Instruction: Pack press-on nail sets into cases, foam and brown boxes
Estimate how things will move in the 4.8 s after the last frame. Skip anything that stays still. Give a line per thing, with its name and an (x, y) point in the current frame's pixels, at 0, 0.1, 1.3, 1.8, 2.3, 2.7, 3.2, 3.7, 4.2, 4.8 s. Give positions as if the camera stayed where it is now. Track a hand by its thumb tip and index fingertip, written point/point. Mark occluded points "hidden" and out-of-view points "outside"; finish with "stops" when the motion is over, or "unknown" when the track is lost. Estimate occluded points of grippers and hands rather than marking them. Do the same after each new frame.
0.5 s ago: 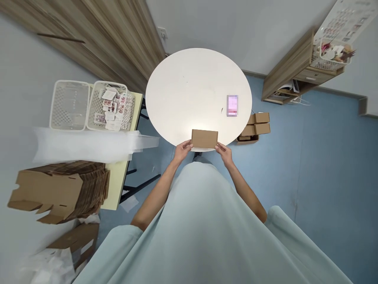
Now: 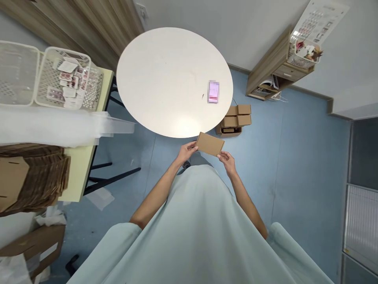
small brown cardboard box: (210, 144) (214, 146) (241, 118) (231, 119) stops
left hand: (200, 146)/(199, 142) (204, 146)/(202, 142) (233, 125)/(232, 123) unknown
right hand: (218, 156)/(220, 153) (220, 157)/(223, 154) (246, 124)/(244, 124) (237, 125)/(235, 125) (239, 125)/(238, 125) (250, 118)/(248, 120) (253, 112)/(249, 114) (211, 126)/(210, 125) (145, 132)/(148, 131) (106, 100)/(113, 103)

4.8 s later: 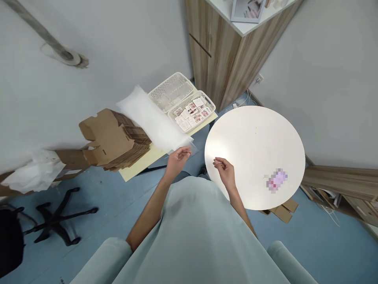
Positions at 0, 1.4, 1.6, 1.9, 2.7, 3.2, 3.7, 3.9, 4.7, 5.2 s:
card of dark press-on nails: hidden hidden hidden (209, 124) (243, 170) (243, 162) (235, 155) (231, 153) (229, 150) (234, 155)
right hand: (215, 161)/(214, 159) (208, 145)/(211, 148) (212, 147)/(213, 149) (220, 148)/(219, 149) (246, 176)/(238, 179) (237, 168)/(238, 168) (238, 160)/(235, 164) (236, 157)/(233, 161) (220, 157)/(225, 161) (236, 161)/(233, 165)

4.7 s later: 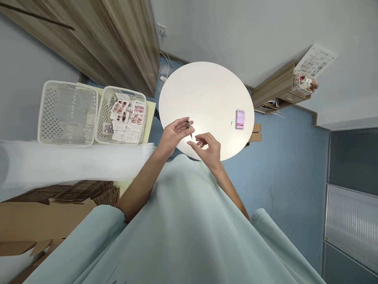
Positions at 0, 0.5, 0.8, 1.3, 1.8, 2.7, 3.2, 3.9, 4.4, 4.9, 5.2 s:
card of dark press-on nails: (190, 129) (197, 129) (198, 129) (198, 133) (197, 135) (199, 135) (200, 133) (207, 131) (181, 137) (178, 137) hidden
left hand: (196, 129)/(192, 118) (192, 123)/(189, 121) (193, 122)/(190, 122) (197, 126)/(196, 137) (195, 129)/(196, 132) (195, 131)/(197, 132) (203, 143)/(198, 128) (205, 136)/(198, 121) (177, 141)/(177, 136) (167, 142)/(168, 137) (142, 138)/(142, 131)
right hand: (187, 141)/(194, 140) (202, 133)/(203, 137) (202, 133)/(203, 137) (203, 137)/(202, 141) (204, 138)/(203, 135) (208, 135)/(206, 135) (209, 139)/(210, 131) (213, 134)/(211, 136) (185, 141)/(185, 141) (181, 142)/(182, 141) (165, 136)/(166, 134)

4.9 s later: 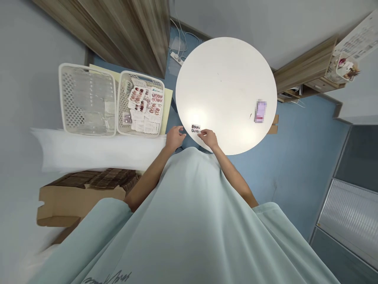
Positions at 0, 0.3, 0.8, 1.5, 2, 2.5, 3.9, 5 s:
card of dark press-on nails: (196, 129) hidden hidden hidden hidden (202, 133) stops
clear plastic hinged case: hidden hidden hidden hidden (120, 109) (207, 124) (234, 147) (222, 139)
left hand: (185, 134)/(185, 129) (162, 131)/(161, 123) (112, 124)/(104, 114) (119, 126)/(116, 120) (123, 111)/(116, 107) (209, 124)/(203, 112) (238, 156)/(230, 135) (217, 154)/(213, 130)
right hand: (199, 134)/(199, 133) (185, 129)/(185, 127) (155, 125)/(155, 122) (159, 129)/(159, 126) (160, 130)/(159, 126) (214, 126)/(213, 126) (236, 159)/(232, 145) (229, 133)/(225, 134)

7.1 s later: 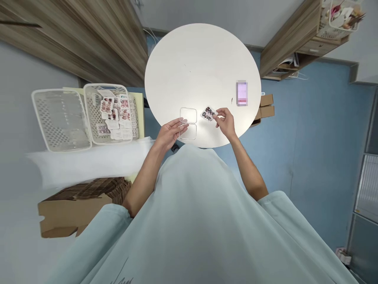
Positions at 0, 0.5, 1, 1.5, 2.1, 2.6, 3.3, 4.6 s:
card of dark press-on nails: (209, 114) (194, 127) (193, 127) (191, 129) (188, 131) (189, 126) (188, 126) (175, 128)
clear plastic hinged case: (188, 125) (194, 122) (193, 121) (191, 121) (188, 126) (189, 126) (188, 126) (175, 128)
left hand: (185, 126)/(183, 119) (189, 120)/(189, 116) (188, 118)/(189, 113) (185, 120)/(186, 115) (181, 122)/(183, 117) (184, 119)/(184, 111) (181, 132)/(178, 125) (170, 133)/(171, 131)
right hand: (212, 113)/(217, 113) (199, 125)/(201, 123) (198, 125)/(197, 122) (199, 108)/(201, 109) (195, 111)/(192, 112) (193, 136)/(197, 128) (191, 132)/(196, 137) (180, 133)/(179, 135)

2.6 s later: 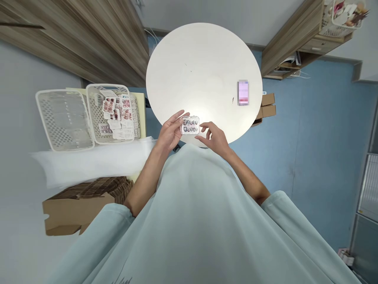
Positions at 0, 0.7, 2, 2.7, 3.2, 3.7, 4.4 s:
card of dark press-on nails: (190, 125) (189, 125) (176, 128) stops
clear plastic hinged case: (190, 125) (189, 125) (176, 128) stops
white foam sheet: (94, 162) (94, 162) (94, 162) (94, 162) (94, 162) (86, 162) (67, 167)
left hand: (185, 118)/(185, 111) (182, 131)/(180, 125) (171, 133)/(172, 130) (126, 149)/(130, 145) (93, 174)/(96, 168) (87, 180)/(92, 174) (80, 168)/(83, 167)
right hand: (194, 135)/(198, 128) (192, 132)/(197, 137) (181, 133)/(180, 135) (136, 141)/(137, 139) (118, 160)/(119, 156) (121, 162)/(124, 162) (79, 158)/(90, 158)

